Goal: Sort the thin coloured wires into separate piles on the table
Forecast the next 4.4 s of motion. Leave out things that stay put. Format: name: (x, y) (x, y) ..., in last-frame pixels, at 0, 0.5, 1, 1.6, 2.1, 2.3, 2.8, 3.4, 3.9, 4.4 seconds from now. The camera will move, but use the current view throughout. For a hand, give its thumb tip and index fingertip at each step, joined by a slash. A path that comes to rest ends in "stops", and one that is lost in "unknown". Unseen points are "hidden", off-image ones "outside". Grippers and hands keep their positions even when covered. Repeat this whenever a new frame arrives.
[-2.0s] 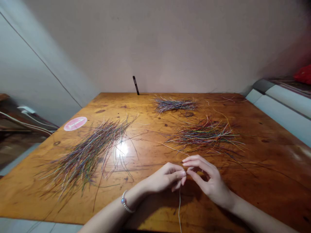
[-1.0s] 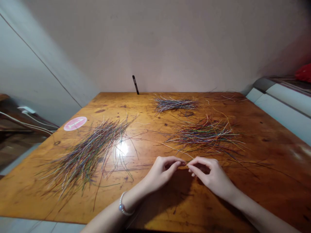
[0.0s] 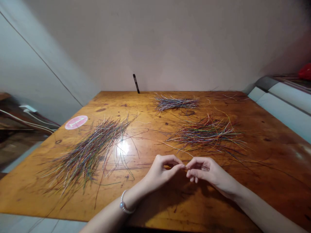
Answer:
white and red wire pair: (185, 168) (184, 166) (177, 163) (177, 163) (178, 164) (178, 164) (178, 165) (179, 160) (168, 149) (100, 130)
left hand: (184, 166)/(185, 171) (183, 168)/(183, 171) (183, 166)/(181, 167) (182, 165)/(183, 168) (184, 166)/(185, 169) (184, 166)/(184, 171) (184, 167)/(184, 172) (182, 161)/(185, 163) (169, 150)/(170, 152) (101, 131)/(100, 130)
right hand: (188, 173)/(186, 172) (189, 168)/(188, 173) (190, 167)/(191, 176) (190, 164)/(190, 171) (193, 165)/(191, 165) (193, 165)/(192, 166) (191, 169)/(190, 166) (196, 163)/(195, 164) (206, 149)/(203, 147) (200, 153)/(194, 148)

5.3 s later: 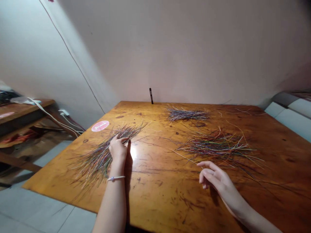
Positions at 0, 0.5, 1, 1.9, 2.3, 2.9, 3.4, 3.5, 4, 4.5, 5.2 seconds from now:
large pile of coloured wires: (108, 151) (105, 152) (104, 153) (102, 154) stops
red wire: hidden hidden (145, 142) (144, 140) (145, 141) (154, 139) (142, 134) (142, 134) (144, 134) (153, 142) (164, 149)
right hand: (203, 170)/(198, 167) (200, 174)/(197, 172) (201, 179)/(198, 180) (203, 173)/(197, 166) (203, 173)/(196, 167) (202, 172)/(196, 167) (202, 173)/(194, 171) (202, 174)/(194, 171) (200, 176)/(191, 170) (198, 179)/(190, 169) (197, 182)/(188, 166)

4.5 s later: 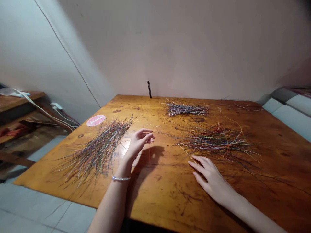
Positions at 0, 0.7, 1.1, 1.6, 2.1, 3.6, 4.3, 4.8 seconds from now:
cream wire: (190, 157) (186, 157) (188, 156) (189, 156) (194, 151) (189, 186) (187, 186) (194, 182)
red wire: (152, 137) (163, 144) (164, 145) (166, 144) (176, 143) (191, 163) (196, 170) (194, 163)
left hand: (155, 136)/(154, 134) (170, 146)/(164, 143) (167, 149)/(168, 141) (165, 147)/(165, 128) (176, 141)/(175, 135) (195, 160)/(202, 170) (199, 173)/(198, 184) (194, 160)/(193, 173)
right hand: (196, 173)/(188, 163) (195, 176)/(187, 161) (194, 176)/(186, 164) (196, 172)/(189, 159) (203, 164)/(196, 155) (190, 178)/(187, 181) (197, 166)/(197, 165) (201, 165)/(201, 166)

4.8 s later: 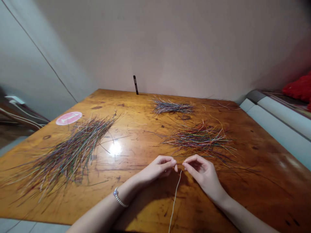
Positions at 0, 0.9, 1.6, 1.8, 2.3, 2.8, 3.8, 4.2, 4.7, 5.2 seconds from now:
cream wire: (177, 184) (181, 191) (195, 160) (194, 161) (185, 169) (183, 162) (165, 177) (162, 178) (166, 182) (165, 183)
red wire: (177, 164) (181, 170) (175, 173) (175, 173) (157, 190) (149, 195) (180, 167) (180, 168) (179, 167) (178, 166)
left hand: (178, 161)/(177, 174) (181, 168)/(191, 180) (179, 170)/(185, 155) (179, 169)/(186, 156) (182, 179)/(189, 162) (183, 168)/(186, 161) (182, 167)/(183, 170) (181, 168)/(180, 175) (181, 167)/(177, 173) (179, 166)/(177, 171)
right hand: (184, 165)/(185, 167) (190, 173)/(187, 171) (201, 173)/(202, 170) (199, 175)/(198, 171) (194, 180)/(189, 176) (190, 170)/(187, 167) (189, 167)/(190, 168) (185, 168)/(186, 169) (186, 163)/(184, 167) (185, 162)/(184, 164)

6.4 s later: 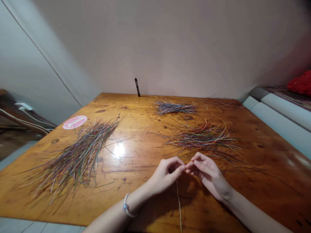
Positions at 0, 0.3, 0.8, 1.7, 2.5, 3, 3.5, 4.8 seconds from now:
cream wire: (177, 184) (176, 183) (172, 184) (175, 183) (176, 184) (176, 184) (178, 162) (95, 142)
red wire: (185, 167) (184, 167) (184, 171) (186, 167) (186, 167) (187, 168) (178, 162) (95, 142)
left hand: (186, 167)/(187, 174) (187, 166)/(185, 173) (185, 169)/(183, 177) (188, 167)/(185, 174) (188, 168)/(186, 175) (189, 168)/(187, 175) (180, 162)/(180, 172) (101, 139)/(103, 137)
right hand: (194, 162)/(194, 163) (194, 165)/(193, 164) (192, 170)/(191, 162) (192, 159)/(190, 162) (192, 159)/(188, 163) (192, 158)/(190, 164) (196, 154)/(195, 159) (188, 167)/(183, 164)

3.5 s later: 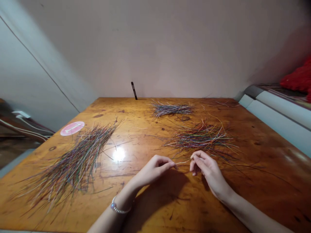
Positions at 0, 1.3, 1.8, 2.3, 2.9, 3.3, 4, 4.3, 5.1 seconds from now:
cream wire: (175, 164) (93, 147) hidden hidden hidden hidden hidden hidden hidden
red wire: (175, 164) (93, 147) hidden hidden hidden hidden hidden hidden hidden
dark wire: (118, 145) (118, 145) (125, 144) (131, 143) (111, 154) (132, 141) (127, 137) (127, 137) (137, 145)
left hand: (177, 164)/(178, 174) (99, 145)/(101, 142) (122, 144)/(125, 142) (131, 144)/(131, 145) (107, 153)/(108, 156) (135, 144)/(137, 142) (127, 139)/(130, 137) (127, 140)/(130, 137) (133, 144)/(138, 144)
right hand: (193, 155)/(192, 160) (186, 169)/(181, 166) (186, 171)/(181, 171) (184, 174)/(180, 176) (184, 176)/(179, 178) (184, 176)/(179, 178) (185, 175)/(179, 176) (186, 171)/(178, 165) (191, 169)/(180, 161)

